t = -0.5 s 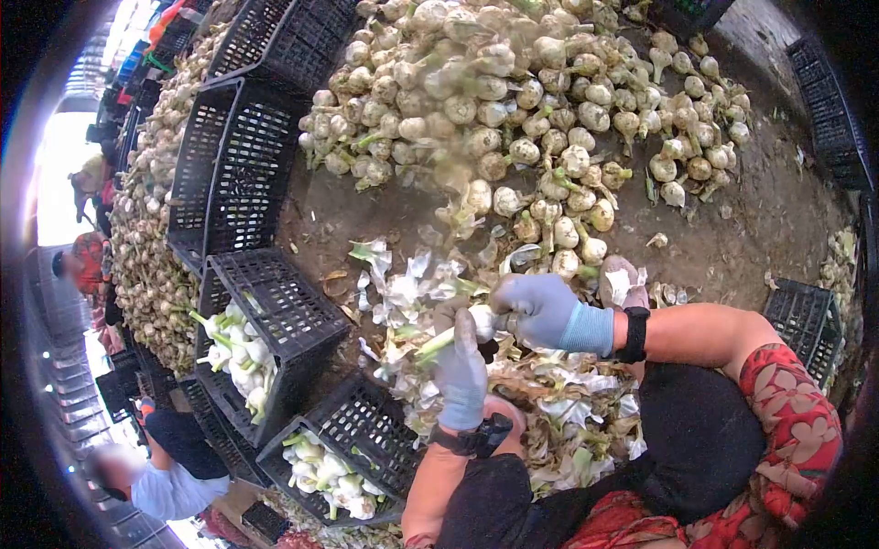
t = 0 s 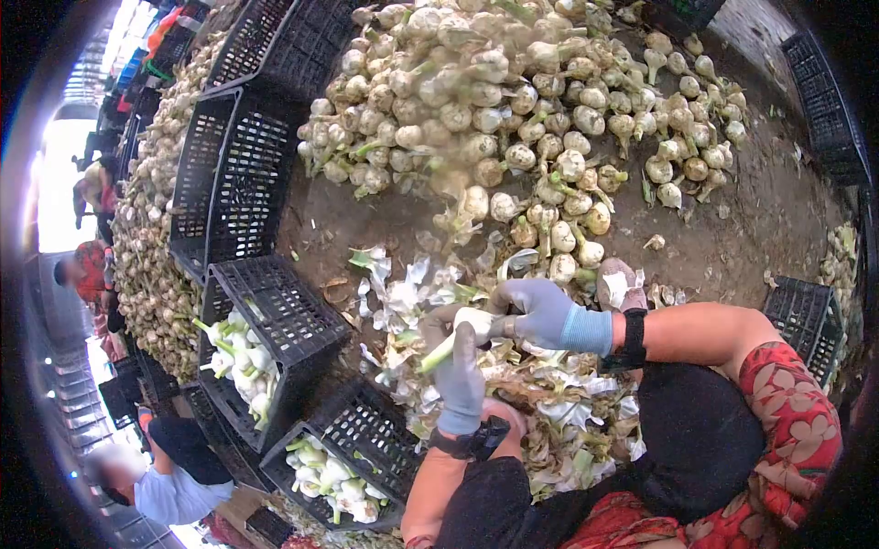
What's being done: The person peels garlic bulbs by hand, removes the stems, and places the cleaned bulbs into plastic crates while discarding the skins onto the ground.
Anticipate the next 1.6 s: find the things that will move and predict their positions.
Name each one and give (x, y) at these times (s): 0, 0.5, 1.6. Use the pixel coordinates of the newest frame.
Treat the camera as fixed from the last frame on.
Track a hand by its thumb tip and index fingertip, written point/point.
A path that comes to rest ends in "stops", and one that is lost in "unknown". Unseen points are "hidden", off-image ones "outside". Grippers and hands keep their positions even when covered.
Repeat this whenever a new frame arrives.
white garlic bulb with green stem: (472, 325) (457, 345) hidden
yellowish garlic bulb with stem: (475, 203) (475, 203) (450, 301)
left hand: (458, 324)/(458, 313) (437, 336)/(458, 329) (480, 313)/(452, 289)
right hand: (495, 331)/(494, 315) (517, 302)/(511, 294) (464, 308)/(469, 301)

